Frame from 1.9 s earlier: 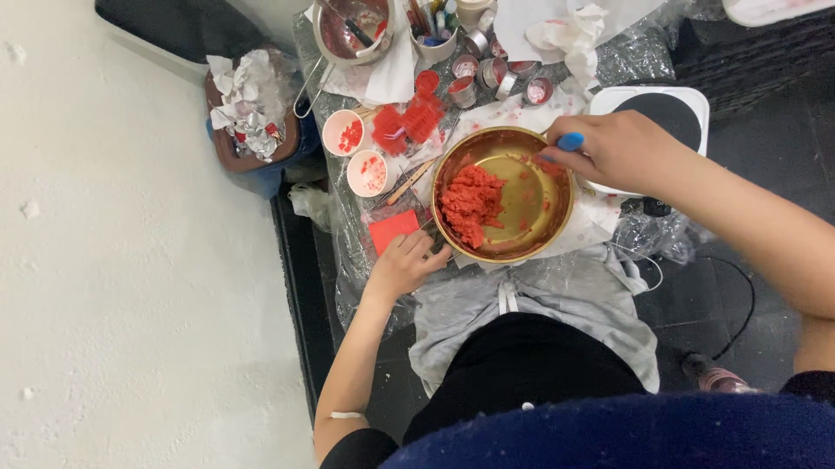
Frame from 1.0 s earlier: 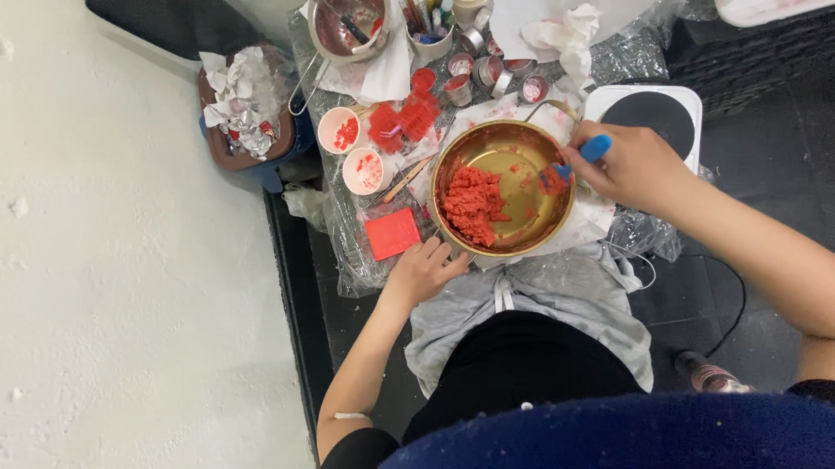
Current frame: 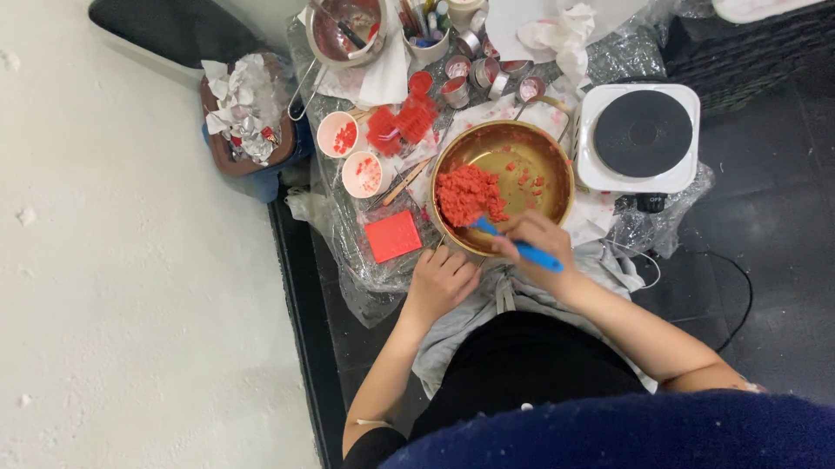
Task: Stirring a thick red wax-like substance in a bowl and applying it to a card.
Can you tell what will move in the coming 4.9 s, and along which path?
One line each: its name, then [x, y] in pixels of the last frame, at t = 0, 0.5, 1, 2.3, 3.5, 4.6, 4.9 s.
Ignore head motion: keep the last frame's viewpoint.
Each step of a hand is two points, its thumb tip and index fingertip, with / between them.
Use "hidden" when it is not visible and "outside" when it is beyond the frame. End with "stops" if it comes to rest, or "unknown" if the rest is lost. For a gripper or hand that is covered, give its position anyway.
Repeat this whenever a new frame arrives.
gold metal pot: [502, 189] [457, 192] stops
blue spatula: [517, 245] [503, 220] [506, 219] [508, 196] [512, 191] [515, 194] [522, 202]
left hand: [477, 273]/[467, 276] [448, 274]/[441, 277] [453, 270]/[443, 274] [455, 268]/[443, 276] [456, 268]/[444, 276] [457, 267]/[447, 271] [459, 271]/[449, 264]
right hand: [494, 239]/[509, 240] [495, 221]/[535, 151] [499, 217]/[526, 167] [481, 204]/[487, 149] [488, 197]/[498, 138] [491, 192]/[512, 133] [492, 200]/[517, 146]

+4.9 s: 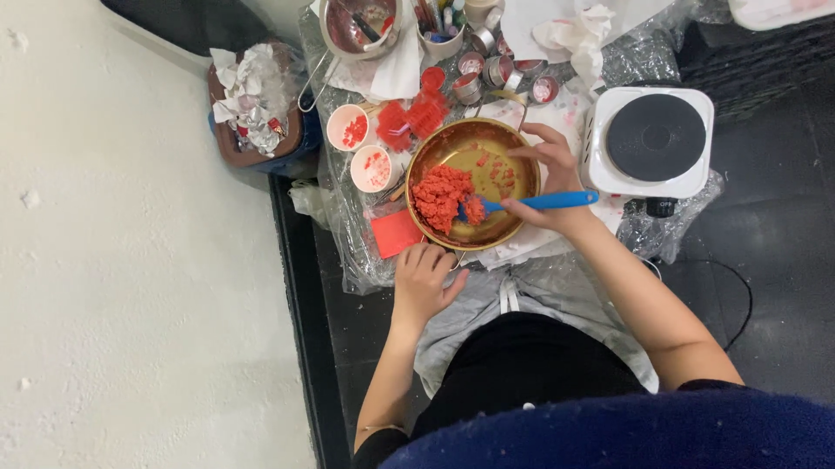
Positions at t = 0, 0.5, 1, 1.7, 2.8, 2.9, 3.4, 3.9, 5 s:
gold metal pot: [472, 184] [472, 184] [472, 184] [472, 184] [474, 184] [479, 187] [485, 189] [489, 194] [495, 196]
blue spatula: [531, 203] [514, 206] [516, 202] [513, 195] [550, 188] [554, 175] [503, 208] [514, 214] [503, 225]
left hand: [465, 271]/[455, 263] [478, 201]/[465, 180] [460, 201]/[451, 201] [454, 208]/[445, 207] [442, 257]/[420, 228] [438, 258]/[416, 232] [422, 241]/[392, 201] [422, 241]/[398, 200] [430, 246]/[412, 206]
right hand: [501, 201]/[529, 148] [502, 193]/[521, 141] [503, 189]/[511, 154] [497, 186]/[513, 155] [549, 164]/[548, 171] [555, 159]/[555, 167] [505, 206]/[506, 207] [517, 203]/[517, 204] [515, 225]/[511, 225]

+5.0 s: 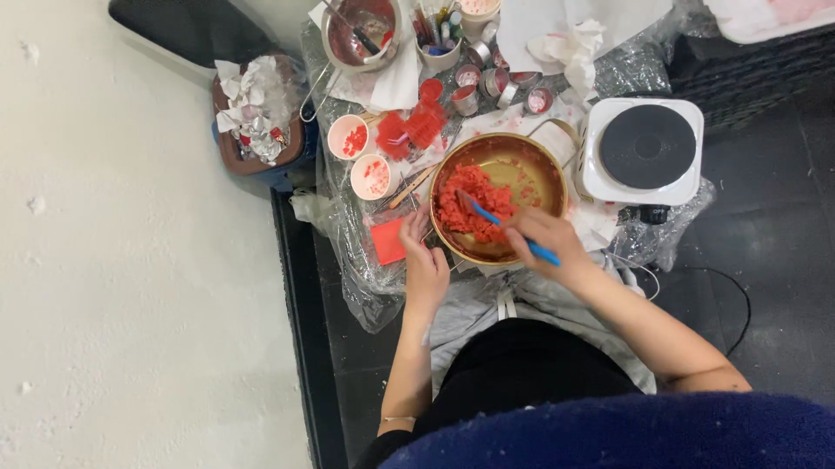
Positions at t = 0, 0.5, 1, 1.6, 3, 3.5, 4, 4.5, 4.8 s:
blue spatula: [506, 228] [547, 214] [531, 222] [574, 224] [586, 202] [579, 189] [602, 224] [571, 199] [550, 216]
left hand: [434, 250]/[416, 210] [437, 253]/[422, 213] [441, 254]/[425, 214] [442, 255]/[427, 212] [436, 249]/[427, 207] [435, 247]/[431, 207] [433, 237]/[433, 212] stops
right hand: [518, 228]/[514, 228] [544, 204]/[543, 214] [537, 217]/[536, 224] [578, 209]/[574, 217] [583, 172]/[582, 194] [577, 175]/[590, 189] [593, 195]/[596, 220] [581, 185]/[575, 197] [548, 221]/[552, 221]

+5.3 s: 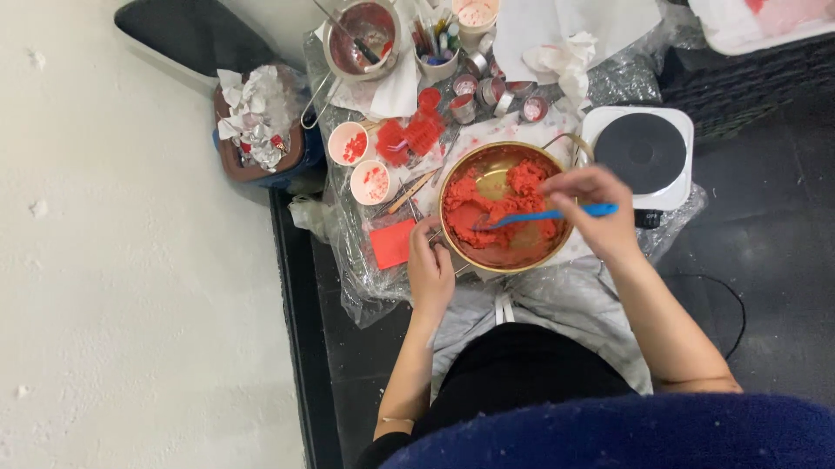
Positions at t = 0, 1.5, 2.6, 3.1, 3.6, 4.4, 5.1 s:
blue spatula: [545, 215] [542, 197] [598, 179] stops
pink square card: [393, 244] [400, 237] [513, 193] [508, 201] [503, 224] [496, 222] [494, 219]
left hand: [435, 244]/[435, 218] [423, 251]/[385, 215] [476, 216]/[482, 196] [479, 221]/[479, 202] [503, 230]/[503, 209] [504, 218]/[498, 204] [490, 214]/[481, 203]
right hand: [556, 197]/[557, 185] [519, 193]/[528, 179] [523, 229]/[519, 221] [537, 210]/[550, 180] [532, 208]/[534, 195] [520, 210]/[524, 201] [532, 208]/[535, 199]

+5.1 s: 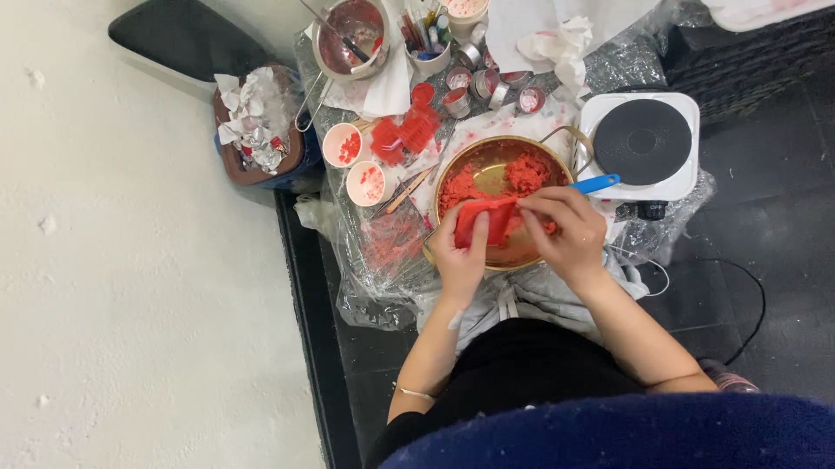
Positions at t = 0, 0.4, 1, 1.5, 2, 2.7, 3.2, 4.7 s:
left hand: [483, 215]/[474, 204] [495, 219]/[484, 207] [503, 223]/[487, 220] [505, 224]/[490, 217] [502, 220]/[487, 211] [490, 217]/[472, 208] [506, 222]/[490, 219] [494, 216]/[484, 208]
right hand: [525, 209]/[526, 199] [517, 213]/[519, 200] [520, 215]/[524, 215] [532, 213]/[533, 208] [532, 217]/[532, 212] [523, 215]/[528, 200] [518, 211]/[524, 206] [509, 223]/[512, 215]

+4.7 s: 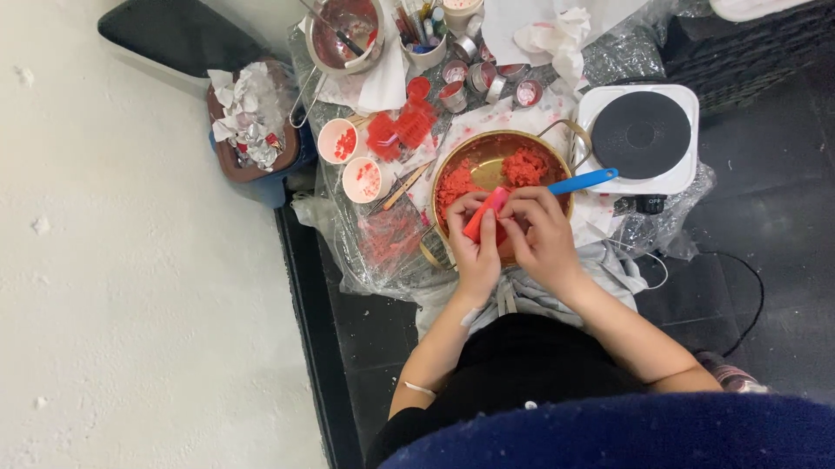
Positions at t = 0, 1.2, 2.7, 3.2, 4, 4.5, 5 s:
pink square card: [485, 215] [456, 205] [479, 239] [482, 243] [449, 214] [467, 228] [471, 227]
red wax sheet: hidden [562, 202] [526, 241] hidden hidden hidden hidden
left hand: [491, 213]/[480, 205] [431, 205]/[448, 191] [482, 243]/[496, 215] [488, 243]/[498, 218] [445, 219]/[434, 195] [466, 219]/[459, 201] [470, 218]/[462, 201]
right hand: [506, 220]/[508, 212] [594, 196]/[594, 194] [495, 244]/[502, 223] [511, 231]/[511, 224] [566, 191]/[566, 179] [504, 216]/[494, 200] [506, 213]/[509, 204]

